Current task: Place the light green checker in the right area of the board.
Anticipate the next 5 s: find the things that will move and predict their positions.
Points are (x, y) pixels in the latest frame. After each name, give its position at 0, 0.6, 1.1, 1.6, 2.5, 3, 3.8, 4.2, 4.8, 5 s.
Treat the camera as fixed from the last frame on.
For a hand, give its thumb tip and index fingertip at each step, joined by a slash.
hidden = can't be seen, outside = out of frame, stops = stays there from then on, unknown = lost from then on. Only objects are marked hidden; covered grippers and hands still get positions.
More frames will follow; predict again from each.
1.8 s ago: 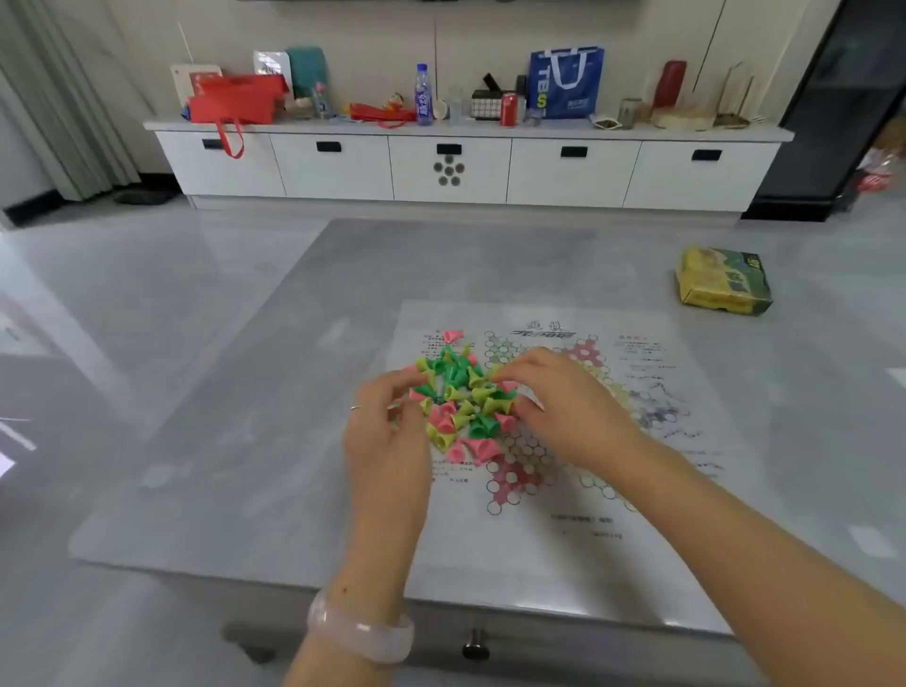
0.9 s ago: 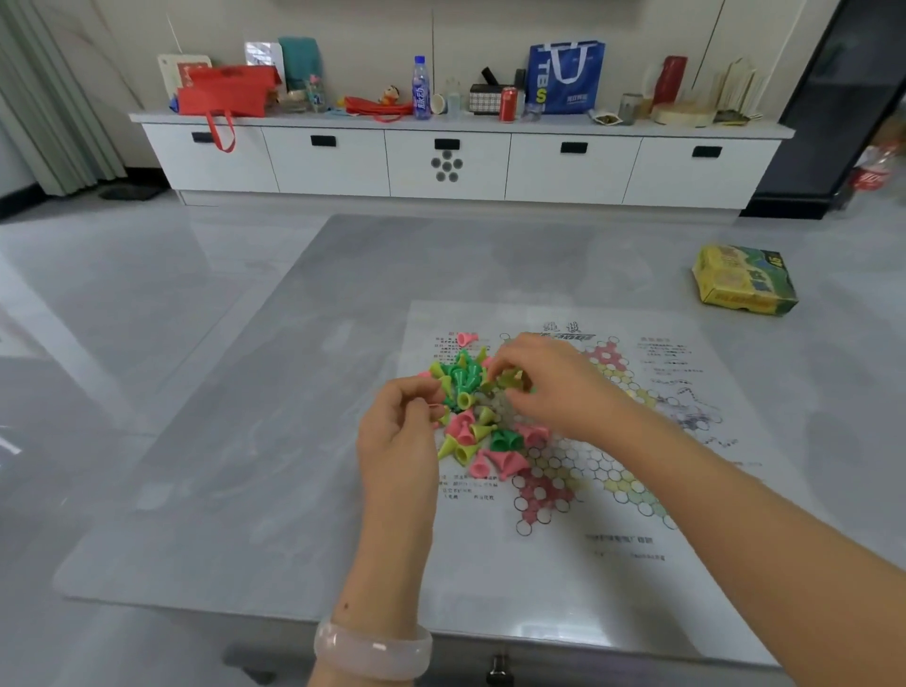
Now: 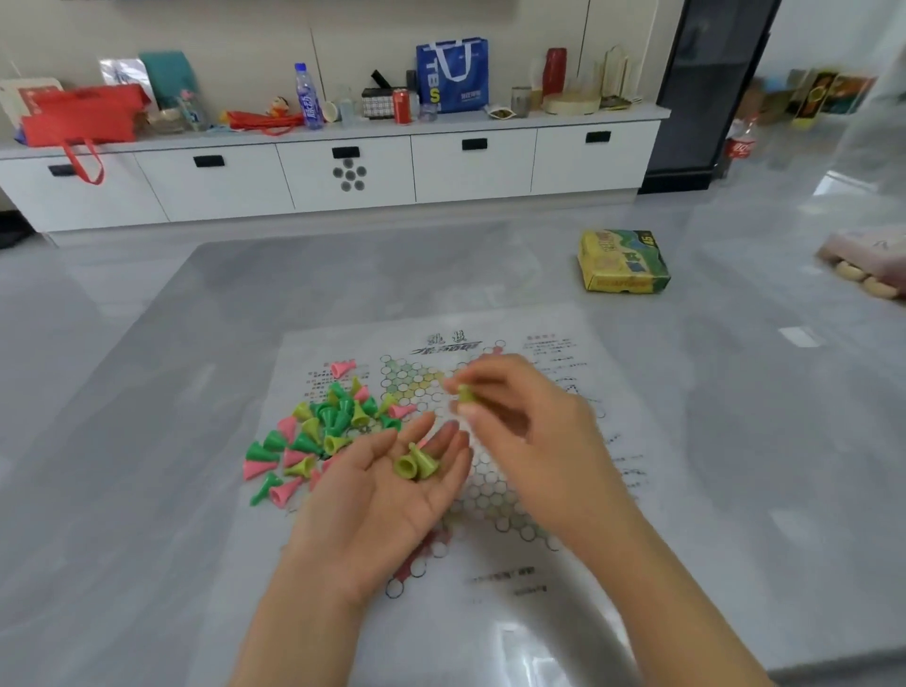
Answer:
light green checker: (466, 394) (616, 407) (599, 409) stops
light green checker: hidden hidden hidden hidden (340, 474) (347, 462) (288, 455) (431, 376) (612, 342) (611, 369)
handful of light green checkers: (415, 463) (372, 470) (367, 466) (227, 481) (314, 518) (257, 487) (292, 475) (270, 467) hidden hidden
left hand: (410, 427)/(444, 409) (378, 447)/(402, 422) (371, 441)/(401, 419) (237, 448)/(240, 428) (338, 489)/(313, 486) (257, 446)/(262, 477) (291, 434)/(328, 413) (280, 410)/(286, 426) (371, 448)/(366, 462) (370, 447)/(364, 465)
right hand: (454, 404)/(441, 379) (617, 402)/(616, 400) (600, 404)/(596, 402) (549, 377)/(532, 357) (314, 476)/(316, 456) (326, 462)/(318, 442) (279, 459)/(255, 439) (427, 379)/(424, 367) (612, 337)/(617, 334) (613, 365)/(612, 361)

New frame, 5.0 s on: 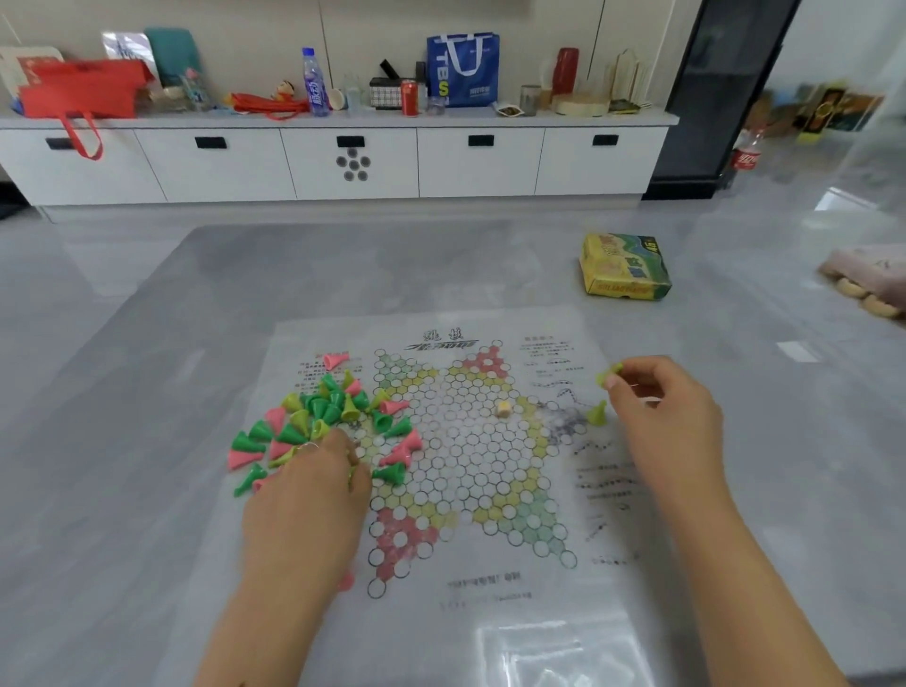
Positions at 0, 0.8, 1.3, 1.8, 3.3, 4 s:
light green checker: (609, 375) (576, 407) stops
light green checker: hidden hidden hidden (453, 426) (580, 423) (578, 424)
handful of light green checkers: hidden (314, 437) (332, 437) (406, 450) (320, 429) (320, 428)
left hand: (360, 442)/(353, 461) (350, 403)/(350, 409) (376, 403)/(381, 408) (449, 423)/(447, 426) (327, 399)/(348, 380) (324, 397)/(348, 381)
right hand: (611, 371)/(610, 367) (574, 399)/(570, 395) (620, 367)/(609, 342) (454, 433)/(439, 422) (583, 419)/(584, 408) (615, 398)/(607, 396)

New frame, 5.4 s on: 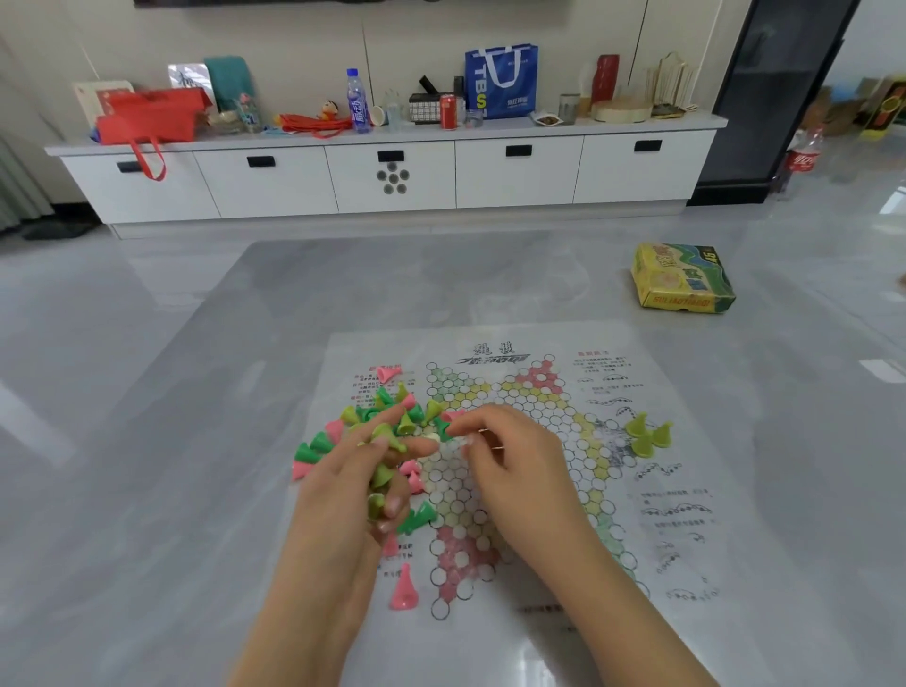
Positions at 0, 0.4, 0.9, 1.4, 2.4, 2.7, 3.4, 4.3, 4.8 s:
light green checker: hidden (459, 434) (542, 388) (615, 413) stops
light green checker: hidden hidden hidden hidden hidden (484, 463) (486, 456) (621, 419) (623, 434)
handful of light green checkers: (382, 467) (435, 481) (449, 469) (425, 458) (448, 467) (470, 475) (473, 484) (451, 492) (450, 495)
left hand: (384, 433)/(413, 403) (447, 415)/(476, 457) (473, 415)/(492, 419) (417, 426)/(464, 419) (441, 430)/(468, 430) (483, 422)/(489, 439) (475, 397)/(479, 435) (455, 460)/(468, 438) (454, 463)/(467, 440)
right hand: (467, 429)/(438, 428) (470, 443)/(448, 415) (554, 388)/(541, 382) (624, 392)/(614, 398) (634, 357)/(617, 360) (497, 421)/(475, 421) (489, 432)/(478, 436) (625, 399)/(620, 401) (619, 415)/(619, 421)

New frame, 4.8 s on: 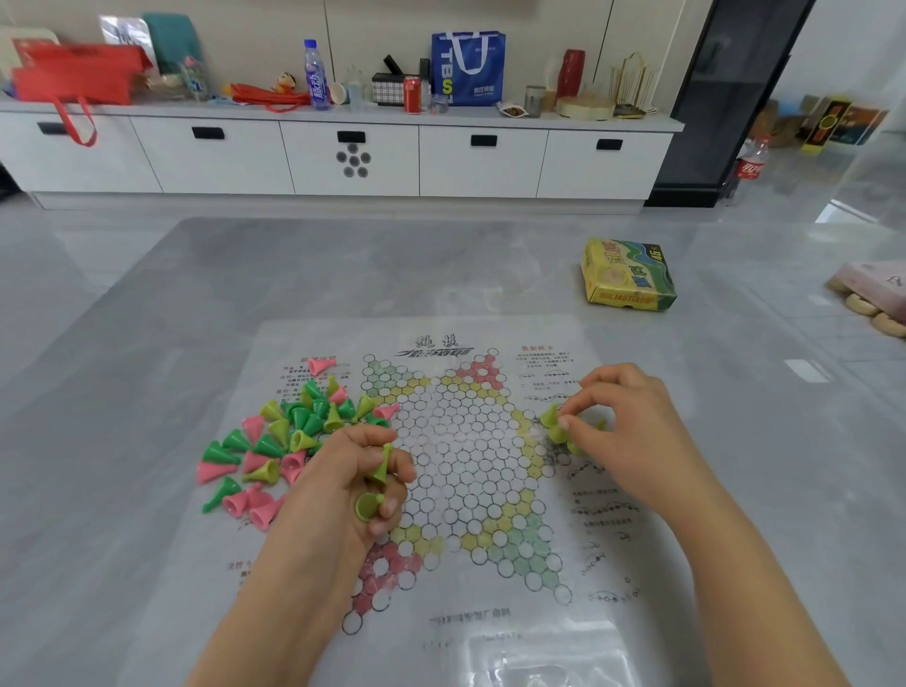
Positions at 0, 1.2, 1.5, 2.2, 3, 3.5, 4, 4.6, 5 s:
light green checker: (381, 469) (380, 469) (377, 467) (378, 469) (376, 467) (421, 452) (414, 472) (531, 428) (567, 452)
handful of light green checkers: (371, 499) (370, 500) (367, 500) (367, 500) (366, 499) (405, 511) (401, 493) (396, 473) (387, 452)
left hand: (379, 464)/(393, 439) (379, 462)/(394, 440) (376, 462)/(391, 439) (377, 461)/(393, 436) (374, 462)/(390, 436) (429, 454)/(430, 405) (442, 471)/(428, 378) (394, 497)/(419, 423) (394, 466)/(411, 434)
right hand: (555, 413)/(554, 419) (555, 397)/(551, 399) (560, 391)/(551, 397) (550, 400)/(549, 410) (564, 400)/(563, 415) (453, 422)/(429, 419) (420, 449)/(410, 462) (540, 407)/(534, 417) (569, 437)/(563, 440)

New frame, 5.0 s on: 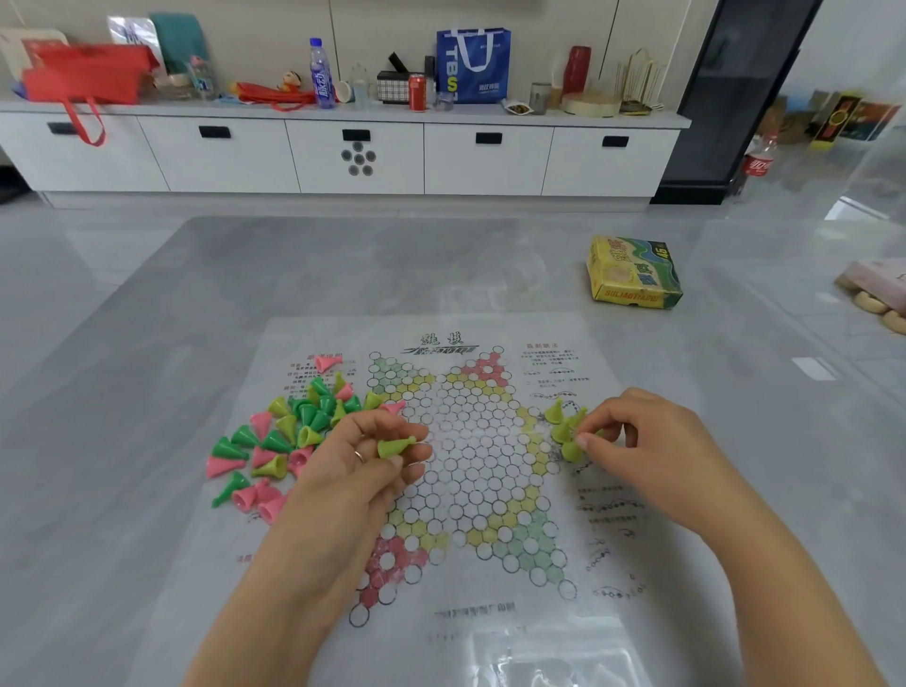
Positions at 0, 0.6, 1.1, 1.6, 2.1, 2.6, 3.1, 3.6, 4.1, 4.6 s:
handful of light green checkers: (394, 448) (391, 440) (373, 430) (369, 429) (273, 438) (193, 471) (255, 473) (252, 472) (247, 476) (242, 480)
left hand: (401, 462)/(417, 430) (395, 446)/(414, 423) (378, 435)/(392, 412) (372, 430)/(388, 411) (269, 413)/(284, 434) (221, 438)/(232, 433) (261, 443)/(276, 432) (263, 442)/(274, 421) (247, 437)/(258, 439) (233, 460)/(253, 424)
right hand: (574, 433)/(568, 437) (572, 430)/(563, 434) (573, 433)/(566, 439) (576, 431)/(568, 434) (460, 410)/(443, 398) (295, 432)/(286, 415) (295, 423)/(288, 407) (313, 418)/(300, 397) (322, 416)/(308, 393) (315, 419)/(298, 396)

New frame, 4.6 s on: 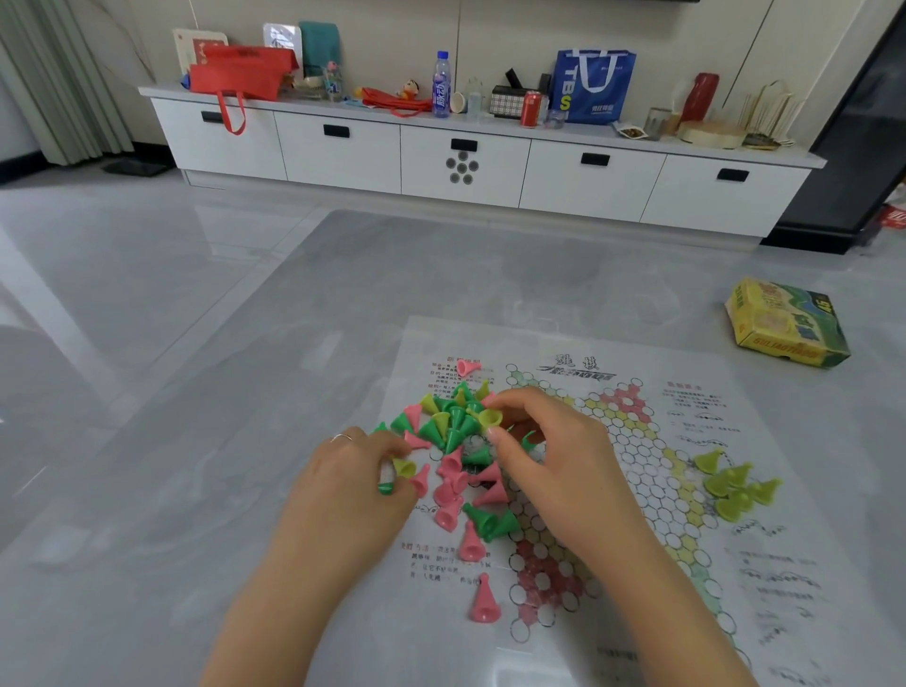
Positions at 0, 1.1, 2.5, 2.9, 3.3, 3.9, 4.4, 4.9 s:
light green checker: hidden hidden (501, 457) (661, 443) (650, 487) (776, 412) (678, 448) (688, 442)
handful of light green checkers: (403, 469) (392, 456) (470, 490) (543, 528) (579, 518) (569, 508) (558, 506) (560, 507)
left hand: (399, 448)/(415, 418) (390, 405)/(414, 398) (485, 445)/(525, 424) (578, 476)/(604, 489) (597, 468)/(640, 506) (589, 484)/(585, 474) (578, 471)/(585, 477) (578, 471)/(583, 472)
right hand: (488, 426)/(473, 400) (421, 396)/(404, 372) (492, 453)/(504, 455) (662, 437)/(652, 401) (623, 488)/(631, 470) (775, 407)/(781, 404) (695, 425)/(681, 416) (701, 427)/(688, 419)

